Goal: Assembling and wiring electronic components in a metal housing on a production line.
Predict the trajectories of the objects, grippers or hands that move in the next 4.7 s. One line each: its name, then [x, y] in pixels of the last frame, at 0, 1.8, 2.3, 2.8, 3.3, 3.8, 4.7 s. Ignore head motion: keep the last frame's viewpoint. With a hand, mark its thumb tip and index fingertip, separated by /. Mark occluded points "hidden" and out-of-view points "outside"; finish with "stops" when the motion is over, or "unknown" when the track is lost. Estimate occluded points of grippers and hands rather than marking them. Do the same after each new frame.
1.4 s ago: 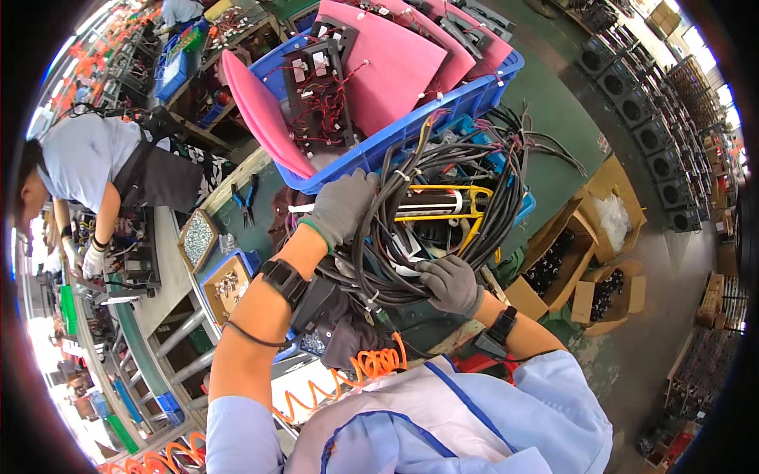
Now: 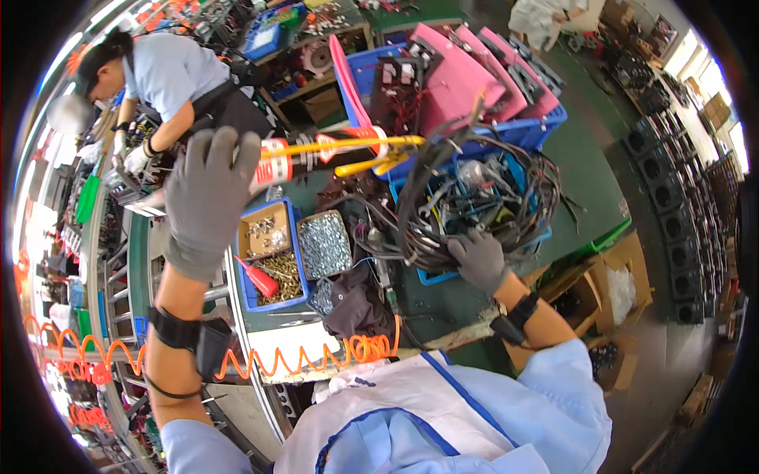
yellow caulking gun with sealant tube: [314, 150] [188, 218] [180, 424] [175, 438] [174, 435] [170, 431] [167, 437]
bundle of black cables: [468, 199] [445, 209] [382, 344] stops
left hand: [236, 161]/[247, 139] [160, 257]/[152, 238] [173, 429]/[150, 427] [160, 450]/[152, 426] [145, 425]/[149, 415] [137, 420]/[139, 409] [137, 426]/[139, 415]
right hand: [460, 255]/[453, 245] [385, 184]/[361, 165] [274, 327]/[254, 303] [231, 457]/[221, 444] [221, 467]/[206, 449] [225, 463]/[205, 441] [212, 465]/[214, 457]

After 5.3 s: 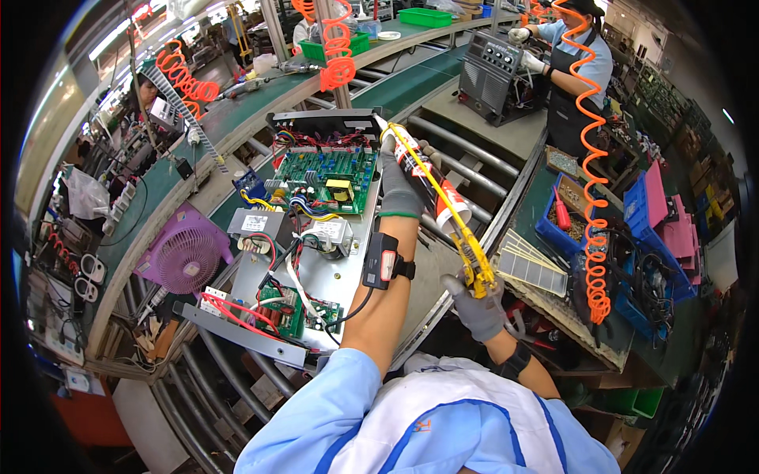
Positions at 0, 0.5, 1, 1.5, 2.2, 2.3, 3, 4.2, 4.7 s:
yellow caulking gun with sealant tube: [436, 196] [433, 199] [439, 198] [433, 195] [415, 186] [414, 187] [425, 205] [455, 206] [582, 261]
left hand: [386, 133]/[410, 139] [385, 134]/[408, 142] [382, 139]/[404, 142] [376, 145]/[407, 154] [357, 144]/[384, 150] [357, 144]/[384, 150] [378, 146]/[406, 159] [390, 155]/[415, 165] [479, 203]/[491, 197]
right hand: [441, 280]/[456, 277] [436, 282]/[454, 280] [440, 280]/[458, 277] [448, 272]/[455, 263] [434, 260]/[436, 247] [432, 262]/[435, 250] [427, 281]/[444, 282] [471, 264]/[479, 248] [597, 314]/[568, 308]

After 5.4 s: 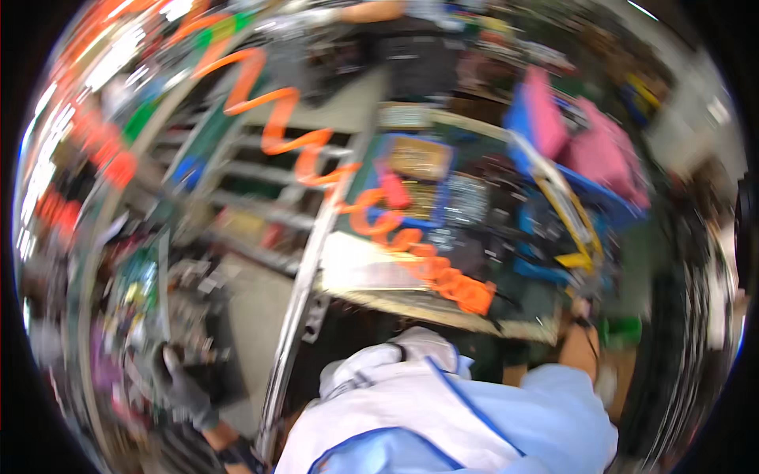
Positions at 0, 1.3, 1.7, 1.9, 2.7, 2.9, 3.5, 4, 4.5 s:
yellow caulking gun with sealant tube: [562, 211] [428, 279] stops
open metal housing with circuit boards: [160, 320] [156, 340] [155, 334] [155, 345] [169, 334] [149, 340] [110, 335] stops
red power wires: [111, 395] [111, 395] [111, 395] [111, 395] [111, 395] [107, 401] [89, 377] [89, 359] [91, 364]
left hand: [169, 352]/[167, 344] [143, 433]/[138, 427] [148, 433]/[142, 426] [146, 446]/[141, 438] [126, 377]/[116, 376] [118, 358]/[116, 361] [118, 362]/[125, 370] [104, 354]/[114, 352] [103, 349]/[113, 341]
right hand: [557, 258]/[548, 271] [425, 167]/[420, 149] [207, 222]/[206, 218] [219, 237]/[216, 234] [268, 243]/[264, 233] [269, 237]/[269, 225] [146, 385]/[153, 379] [150, 367]/[152, 364] [147, 374]/[145, 369]

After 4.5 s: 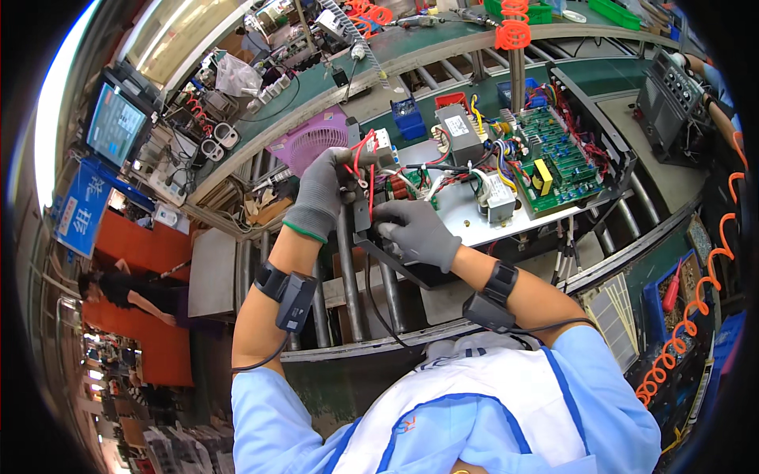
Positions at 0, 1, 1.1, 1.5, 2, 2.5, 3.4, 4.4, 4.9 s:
left hand: [340, 152]/[364, 157] [353, 182]/[360, 163] [359, 185]/[364, 163] [369, 204]/[378, 167] [345, 218]/[329, 175] [372, 247]/[339, 209] [402, 264]/[381, 246] [663, 347]/[663, 346] [658, 344]/[660, 345]
right hand: [379, 224]/[377, 215] [380, 210]/[383, 205] [380, 210]/[382, 204] [380, 215]/[381, 214] [379, 190]/[383, 188] [372, 198]/[376, 193] [520, 291]/[507, 275] [642, 354]/[641, 355] [652, 360]/[653, 360]

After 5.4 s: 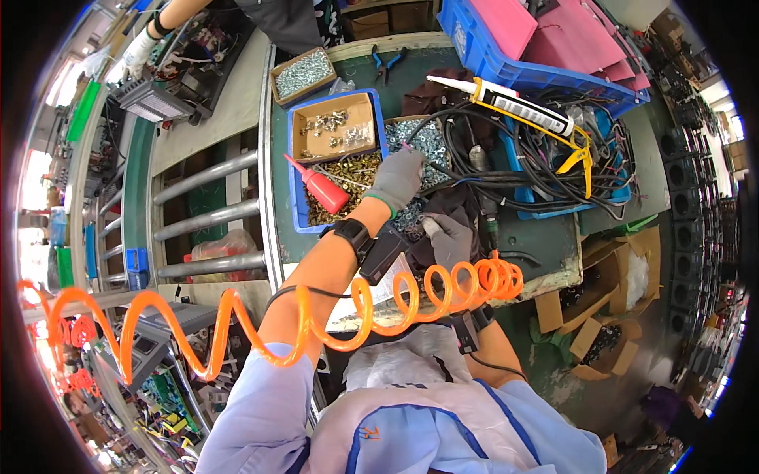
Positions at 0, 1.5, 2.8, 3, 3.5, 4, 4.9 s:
left hand: [414, 169]/[416, 164] outside outside outside outside outside outside
right hand: [427, 221]/[421, 218] outside outside outside outside outside outside

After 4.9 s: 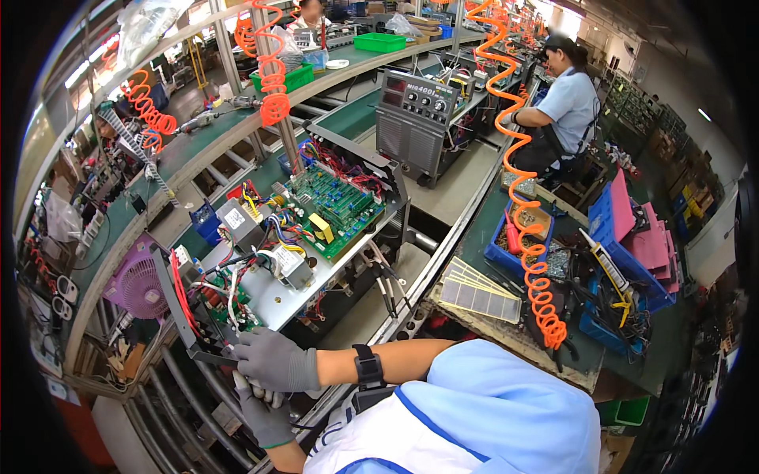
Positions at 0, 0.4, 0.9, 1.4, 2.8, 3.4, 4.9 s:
left hand: [231, 373]/[249, 387] [239, 375]/[253, 379] [248, 382]/[240, 366] [230, 374]/[234, 358] [253, 381]/[256, 369] [245, 375]/[242, 354] [248, 379]/[245, 367]
right hand: [253, 378]/[251, 372] [256, 382]/[252, 376] [226, 334]/[223, 328] [221, 336]/[222, 331] [239, 340]/[226, 333] [261, 369]/[255, 362] [212, 332]/[211, 323]

